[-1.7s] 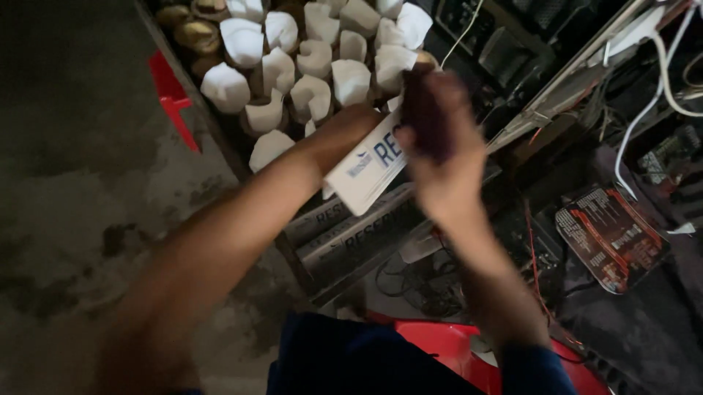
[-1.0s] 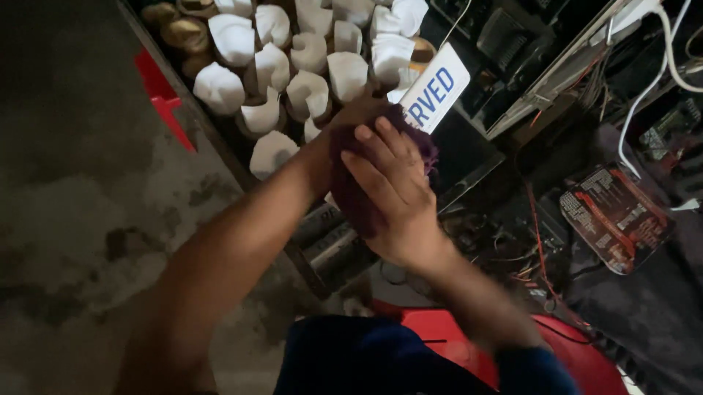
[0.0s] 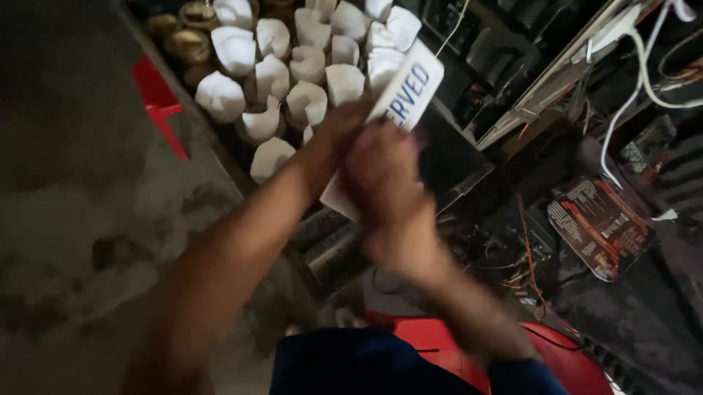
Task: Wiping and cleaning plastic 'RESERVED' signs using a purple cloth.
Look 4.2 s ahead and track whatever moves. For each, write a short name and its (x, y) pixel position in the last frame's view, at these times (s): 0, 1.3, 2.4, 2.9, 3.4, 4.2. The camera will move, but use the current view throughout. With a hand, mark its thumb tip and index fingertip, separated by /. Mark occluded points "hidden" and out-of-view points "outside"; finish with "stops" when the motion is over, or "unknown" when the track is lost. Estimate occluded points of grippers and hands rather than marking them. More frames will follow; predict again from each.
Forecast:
white plastic RESERVED sign: (387, 127) (401, 152) (387, 128) (390, 131) (397, 129) (368, 94)
purple cloth: (373, 170) (487, 68) (384, 137) (425, 59) (441, 57) (405, 175)
left hand: (395, 113)/(409, 130) (393, 129)/(402, 137) (393, 100)/(414, 122) (381, 96)/(402, 99) (399, 109)/(410, 123) (392, 111)/(386, 104)
right hand: (387, 171)/(373, 128) (466, 48)/(461, 65) (371, 155)/(365, 127) (416, 92)/(415, 48) (436, 82)/(450, 24) (390, 152)/(392, 145)

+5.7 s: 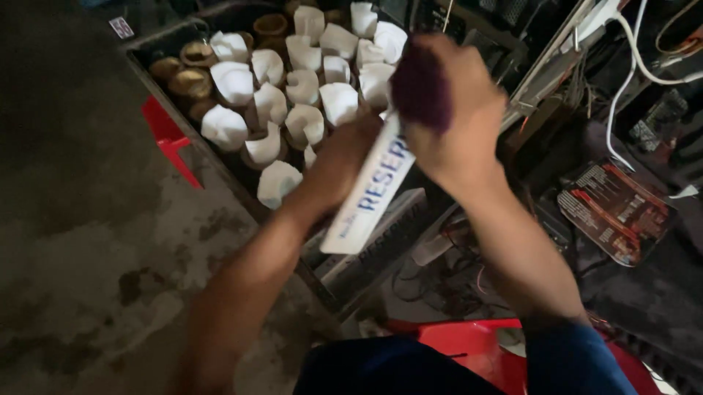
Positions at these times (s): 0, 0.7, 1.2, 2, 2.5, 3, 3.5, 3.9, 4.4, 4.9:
white plastic RESERVED sign: (389, 159) (384, 145) (378, 140) (364, 124) (358, 110) (375, 124) (355, 98) (385, 132) (401, 132) (408, 101)
purple cloth: (421, 88) (397, 96) (377, 126) (352, 129) (341, 155) (412, 59) (375, 187) (483, 163) (488, 122) (378, 115)
left hand: (390, 129)/(398, 141) (376, 112)/(392, 114) (381, 106)/(402, 120) (365, 104)/(387, 103) (366, 107)/(383, 100) (379, 103)/(397, 117) (351, 87)/(364, 94) (295, 58)/(334, 60) (387, 130)/(376, 143) (383, 104)/(401, 112)
right hand: (409, 101)/(428, 39) (386, 116)/(408, 60) (363, 146)/(353, 100) (382, 150)/(395, 130) (338, 159)/(322, 127) (402, 37)/(403, 37) (386, 156)/(381, 146) (465, 138)/(446, 130) (464, 95)/(463, 70) (375, 141)/(381, 89)

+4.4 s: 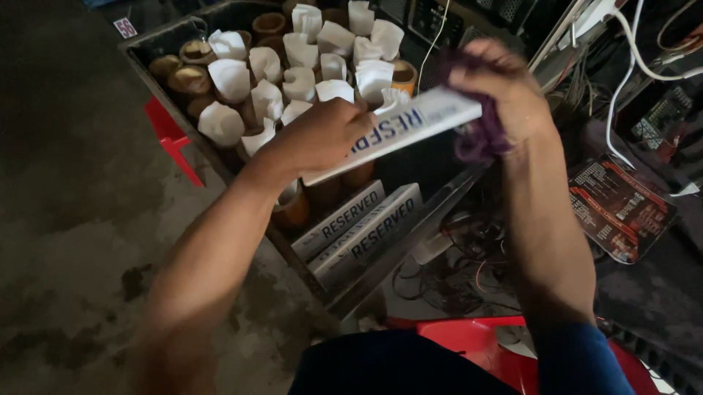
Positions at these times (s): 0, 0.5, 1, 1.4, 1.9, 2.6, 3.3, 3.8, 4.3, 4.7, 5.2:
white plastic RESERVED sign: (390, 132) (397, 101) (370, 100) (384, 100) (390, 105) (392, 128) (399, 149) (394, 171) (385, 150) (409, 110) (390, 85)
purple cloth: (475, 118) (365, 116) (349, 152) (384, 40) (409, 60) (431, 57) (485, 115) (485, 158) (471, 119) (470, 71) (383, 124)
left hand: (377, 130)/(367, 143) (372, 105)/(391, 112) (369, 107)/(389, 112) (369, 99)/(390, 110) (375, 104)/(395, 119) (372, 119)/(383, 126) (373, 135)/(372, 150) (375, 148)/(366, 164) (362, 126)/(363, 140) (382, 114)/(382, 120) (375, 95)/(401, 102)
right hand: (450, 93)/(448, 68) (364, 140)/(366, 89) (350, 165)/(352, 115) (383, 67)/(394, 36) (395, 65)/(408, 18) (435, 31)/(445, 15) (483, 75)/(439, 86) (509, 207)/(441, 151) (478, 115)/(453, 92) (458, 90)/(497, 34) (356, 165)/(361, 124)

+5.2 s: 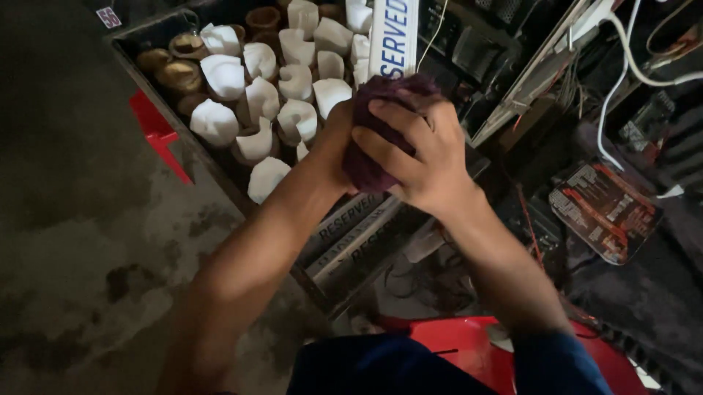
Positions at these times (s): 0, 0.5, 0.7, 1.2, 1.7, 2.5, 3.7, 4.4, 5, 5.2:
white plastic RESERVED sign: (390, 82) (413, 99) (377, 93) (395, 97) (418, 100) (399, 97) (364, 82) (360, 80) (378, 86) (372, 102)
purple cloth: (384, 126) (423, 36) (356, 132) (397, 56) (422, 33) (417, 44) (376, 175) (375, 118) (375, 127) (363, 127)
left hand: (374, 93)/(401, 100) (389, 107)/(407, 110) (372, 97)/(394, 99) (381, 104)/(396, 107) (401, 112)/(415, 122) (381, 95)/(401, 112) (347, 64)/(377, 92) (352, 68)/(375, 87) (327, 56)/(394, 72) (338, 63)/(389, 82)
right hand: (355, 170)/(362, 127) (398, 43)/(418, 31) (340, 146)/(342, 104) (372, 84)/(390, 23) outside (415, 70)/(420, 41) (371, 156)/(379, 140) (374, 107)/(377, 99) (365, 174)/(398, 116) (345, 195)/(358, 125)

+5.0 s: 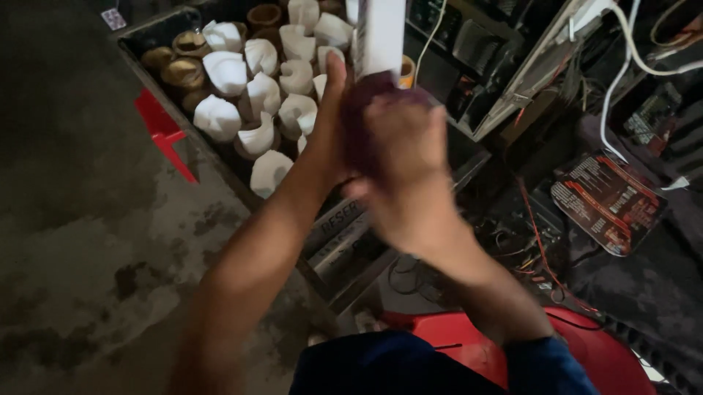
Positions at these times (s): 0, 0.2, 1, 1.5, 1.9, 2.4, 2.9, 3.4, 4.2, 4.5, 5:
white plastic RESERVED sign: (377, 83) (371, 99) (390, 121) (377, 131) (392, 138) (391, 140) (380, 116) (381, 126) (388, 133) (356, 102) (349, 89)
purple cloth: (373, 123) (362, 124) (425, 75) (373, 168) (377, 176) (422, 92) (364, 194) (375, 162) (405, 108) (383, 107) (392, 174)
left hand: (326, 55)/(393, 70) (337, 62)/(387, 80) (390, 95)/(399, 119) (389, 97)/(403, 117) (392, 102)/(410, 118) (393, 116)/(412, 127) (361, 96)/(385, 107) (371, 84)/(403, 109) (394, 95)/(411, 108) (363, 80)/(364, 95) (337, 65)/(345, 63)
right hand: (365, 170)/(396, 112) (345, 191)/(356, 122) (418, 91)/(423, 57) (360, 207)/(358, 175) (384, 192)/(371, 164) (417, 115)/(417, 96) (365, 193)/(366, 175) (380, 149)/(382, 138) (421, 66)/(415, 54) (364, 122)/(372, 107) (376, 160)/(378, 146)

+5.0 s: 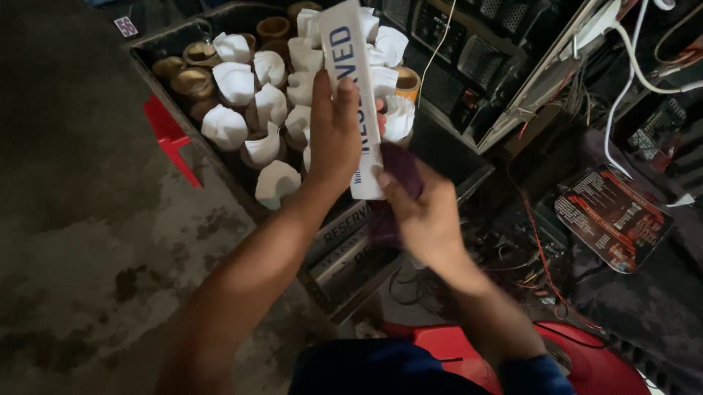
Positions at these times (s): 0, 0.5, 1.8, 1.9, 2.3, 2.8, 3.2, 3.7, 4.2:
white plastic RESERVED sign: (356, 104) (399, 120) (376, 136) (370, 134) (389, 158) (380, 136) (401, 104) (427, 56) (407, 86)
purple cloth: (395, 189) (452, 76) (380, 149) (371, 191) (413, 119) (378, 171) (395, 75) (430, 40) (420, 38)
left hand: (345, 82)/(352, 78) (403, 111)/(395, 77) (364, 94)/(390, 103) (361, 93)/(392, 101) (387, 116)/(409, 123) (376, 94)/(403, 107) (403, 42)/(428, 50) outside/(438, 10) (411, 35)/(434, 49)
right hand: (381, 174)/(383, 161) (454, 40)/(443, 43) (383, 184)/(378, 163) (376, 217)/(369, 199) (411, 141)/(405, 123) (383, 203)/(376, 177) (409, 73)/(405, 55) (438, 44)/(434, 14) (438, 41)/(435, 20)

